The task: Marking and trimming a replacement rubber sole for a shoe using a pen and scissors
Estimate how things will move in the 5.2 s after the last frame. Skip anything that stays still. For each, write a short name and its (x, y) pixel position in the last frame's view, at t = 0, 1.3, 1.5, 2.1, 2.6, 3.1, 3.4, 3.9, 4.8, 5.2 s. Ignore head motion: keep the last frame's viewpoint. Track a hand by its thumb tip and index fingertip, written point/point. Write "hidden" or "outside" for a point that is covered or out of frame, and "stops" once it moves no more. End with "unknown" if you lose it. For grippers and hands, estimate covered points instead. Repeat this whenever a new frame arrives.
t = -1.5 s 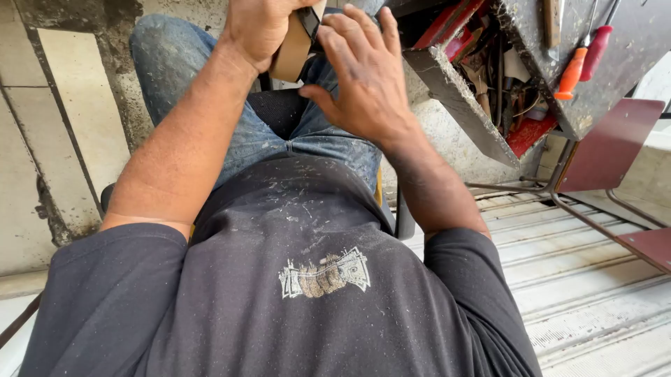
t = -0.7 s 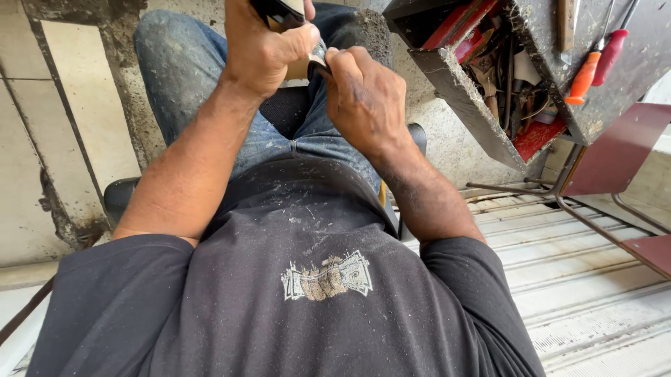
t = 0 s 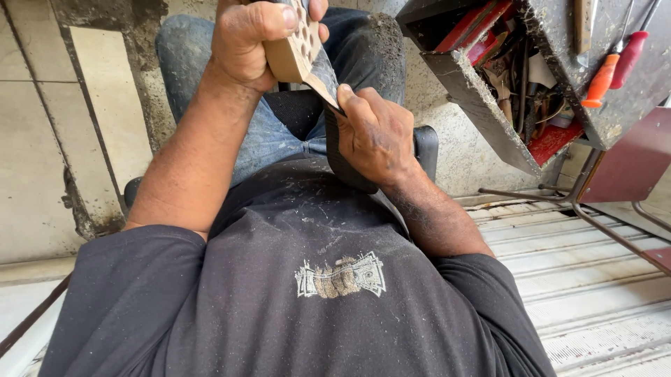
beige sandal with crossed straps: (296, 26) (340, 82) (346, 83) (314, 71) (305, 12) (295, 8) (316, 15) (364, 102) (346, 107) (345, 108)
black rubber sole: (341, 126) (336, 146) (336, 151) (485, 106) (550, 38) outside outside hidden hidden hidden
clear pen with red cap: hidden hidden hidden hidden hidden hidden outside (422, 112) (391, 111) (391, 114)
left hand: (290, 23)/outside (301, 123)/(345, 113) (306, 124)/(346, 122) (266, 141)/(316, 104) (279, 82)/(315, 47) (270, 46)/(319, 23) (287, 35)/(341, 25) (341, 101)/(370, 118) (329, 106)/(355, 119) (328, 107)/(353, 121)
right hand: (339, 106)/(343, 91) (356, 140)/(360, 141) (357, 142)/(368, 143) (518, 90)/(527, 79) unknown

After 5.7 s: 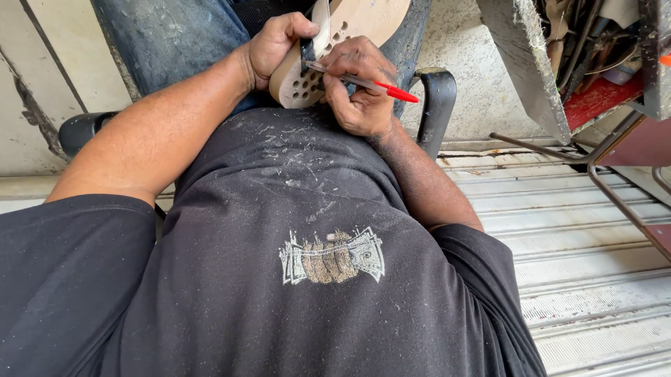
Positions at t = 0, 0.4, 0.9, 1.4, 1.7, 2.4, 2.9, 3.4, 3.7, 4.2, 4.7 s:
clear pen with red cap: (363, 82) (360, 83) (380, 86) (392, 60) (388, 58) (373, 75) (364, 83) (374, 72) (380, 67) (376, 74) (361, 85)
right hand: (329, 68)/(329, 74) (329, 73)/(328, 77) (345, 74)/(337, 74) (355, 39)/(363, 47) (351, 38)/(358, 45) (332, 56)/(336, 65) (324, 64)/(328, 71) (332, 48)/(339, 56) (344, 40)/(347, 51) (333, 51)/(340, 59) (321, 65)/(326, 71)

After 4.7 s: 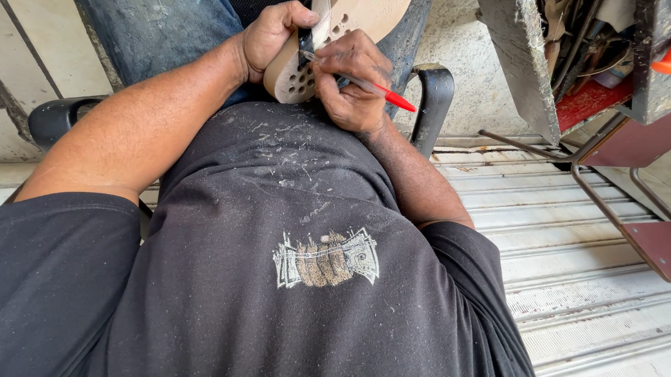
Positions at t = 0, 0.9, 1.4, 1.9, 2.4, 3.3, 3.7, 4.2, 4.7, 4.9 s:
beige sandal with crossed straps: (335, 25) outside (390, 83) (347, 59) (320, 62) (307, 57) (295, 48) (302, 52) (303, 63) (303, 63)
clear pen with red cap: (359, 82) (487, 15) (497, 29) (512, 52) (537, 89) (459, 112) (385, 122) (411, 121) (458, 68) (450, 74)
left hand: (310, 18)/(336, 41) (290, 76)/(334, 10) (341, 28)/outside (324, 57)/outside (292, 62)/outside (276, 32)/outside (275, 27)/outside (278, 32)/outside (281, 39)/outside (280, 35)/outside
right hand: (318, 59)/(323, 65) (394, 66)/(397, 26) unknown

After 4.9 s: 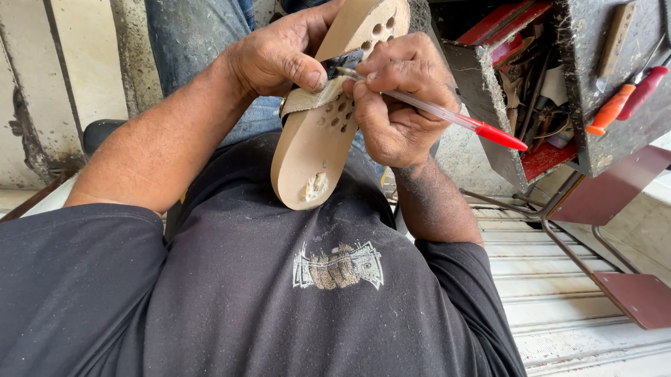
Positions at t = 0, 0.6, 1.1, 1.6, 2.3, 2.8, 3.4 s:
clear pen with red cap: (432, 109) (404, 138) (414, 128) (432, 107) (430, 116) (439, 136) (441, 109)
right hand: (359, 73)/(370, 90) (340, 111)/(338, 121) (347, 97)/(355, 107) (370, 72)/(379, 84) (360, 84)/(368, 94) (370, 114)/(375, 118) (372, 75)/(384, 82)

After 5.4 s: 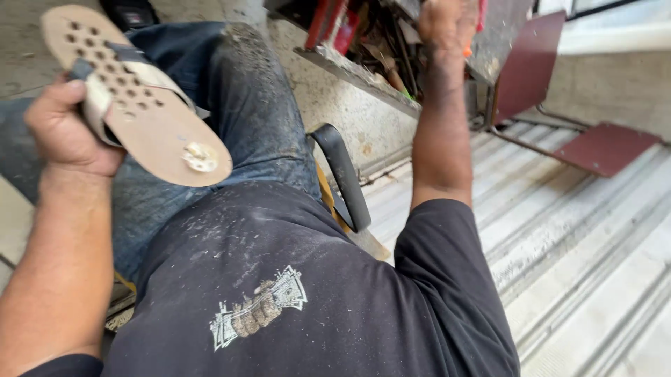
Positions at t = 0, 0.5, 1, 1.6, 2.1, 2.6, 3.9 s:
beige sandal with crossed straps: (134, 96) (213, 105) hidden hidden hidden hidden hidden
left hand: (79, 91)/(92, 52) (204, 127)/(228, 118) (152, 189)/(86, 144) (72, 197)/(29, 163) (106, 75)/(58, 26) (104, 143)/(59, 114) (73, 228)/(12, 204)
right hand: (453, 1)/(450, 19) (272, 162)/(229, 77) unknown

